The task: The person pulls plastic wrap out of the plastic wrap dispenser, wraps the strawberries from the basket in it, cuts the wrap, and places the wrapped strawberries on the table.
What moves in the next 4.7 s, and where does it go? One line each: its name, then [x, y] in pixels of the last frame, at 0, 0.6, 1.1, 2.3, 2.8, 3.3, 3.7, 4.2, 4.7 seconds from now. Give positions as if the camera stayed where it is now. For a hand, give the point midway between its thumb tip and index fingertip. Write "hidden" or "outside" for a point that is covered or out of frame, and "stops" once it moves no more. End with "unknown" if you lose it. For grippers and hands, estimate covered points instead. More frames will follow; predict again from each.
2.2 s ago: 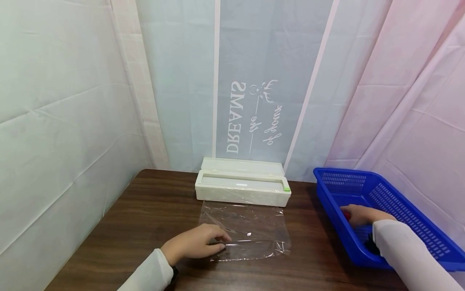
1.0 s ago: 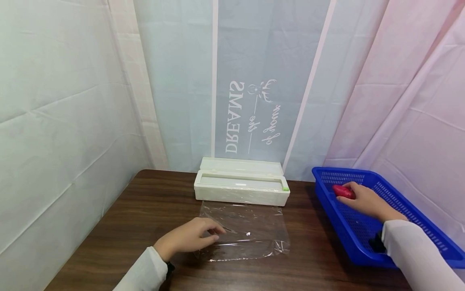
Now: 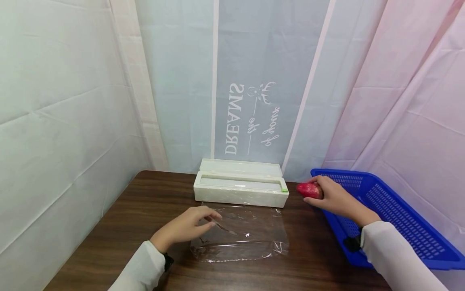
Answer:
red strawberry: [310, 190] [283, 202] [267, 210] [245, 224] [244, 236] [243, 243] [243, 245] stops
left hand: [221, 224] [228, 223] [235, 220] [244, 227] [241, 240] [240, 246] [240, 248] [237, 247] [224, 256]
right hand: [311, 193] [284, 206] [268, 215] [250, 227] [249, 239] [248, 245] [247, 247] [249, 246] [261, 252]

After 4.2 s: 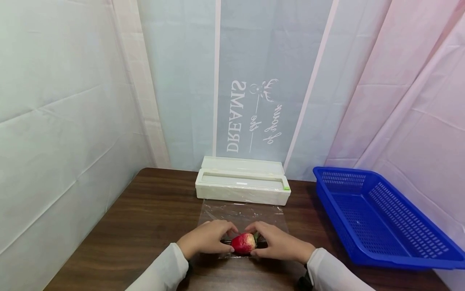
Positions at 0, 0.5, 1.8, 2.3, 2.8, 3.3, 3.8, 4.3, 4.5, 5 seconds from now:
red strawberry: [244, 243] [244, 244] [244, 244] [244, 242] [244, 239] [243, 239] [243, 237] [240, 235] stops
left hand: [239, 245] [226, 254] [228, 251] [232, 246] [232, 242] [231, 239] [231, 236] [228, 234] [229, 229] [243, 237]
right hand: [251, 244] [262, 250] [265, 258] [263, 247] [259, 241] [259, 239] [259, 239] [257, 236] [257, 234] [259, 229]

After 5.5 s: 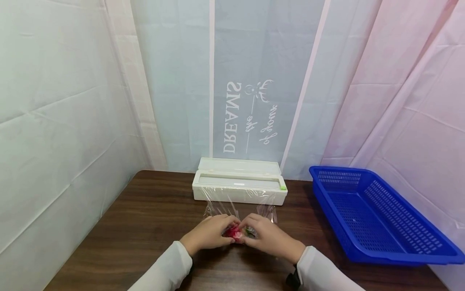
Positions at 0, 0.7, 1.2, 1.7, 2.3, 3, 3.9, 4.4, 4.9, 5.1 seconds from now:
red strawberry: [238, 233] [238, 230] [239, 227] [238, 224] [240, 220] [237, 217] [238, 212] stops
left hand: [240, 235] [238, 230] [233, 228] [238, 224] [241, 220] [238, 215] stops
right hand: [244, 235] [243, 234] [244, 228] [244, 225] [245, 219] [241, 220] [242, 215] [242, 212] stops

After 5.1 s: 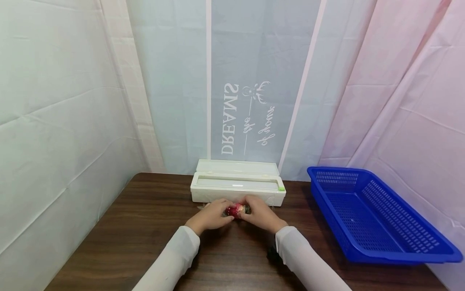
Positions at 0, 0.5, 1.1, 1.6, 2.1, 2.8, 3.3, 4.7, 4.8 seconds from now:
left hand: [237, 214] [236, 212] [211, 189] [199, 182] stops
right hand: [242, 211] [241, 210] [242, 210] [241, 211] [242, 210] [274, 189] [282, 190] stops

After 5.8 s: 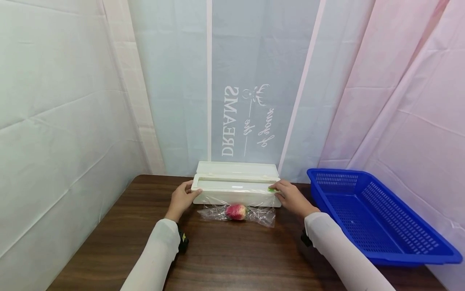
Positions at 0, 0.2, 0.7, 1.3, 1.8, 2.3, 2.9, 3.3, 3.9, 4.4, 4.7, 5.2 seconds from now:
green sliding cutter: [272, 190] [270, 189] [269, 190] [269, 190] [269, 190] [268, 190] [265, 189] [264, 189] [259, 189] stops
right hand: [276, 193] [275, 193] [275, 194] [269, 193] [270, 194] [269, 194] [268, 194] [267, 194] [264, 194] [263, 193] [264, 192] [261, 190]

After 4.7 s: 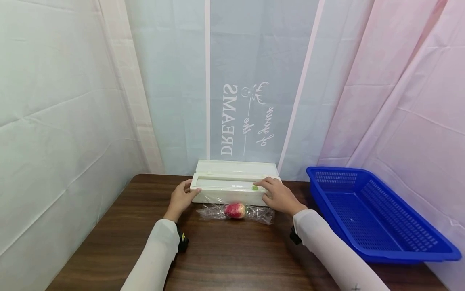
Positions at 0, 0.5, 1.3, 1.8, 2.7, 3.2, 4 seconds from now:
right hand: [263, 191] [260, 189] [255, 191] [255, 192] [253, 191] stops

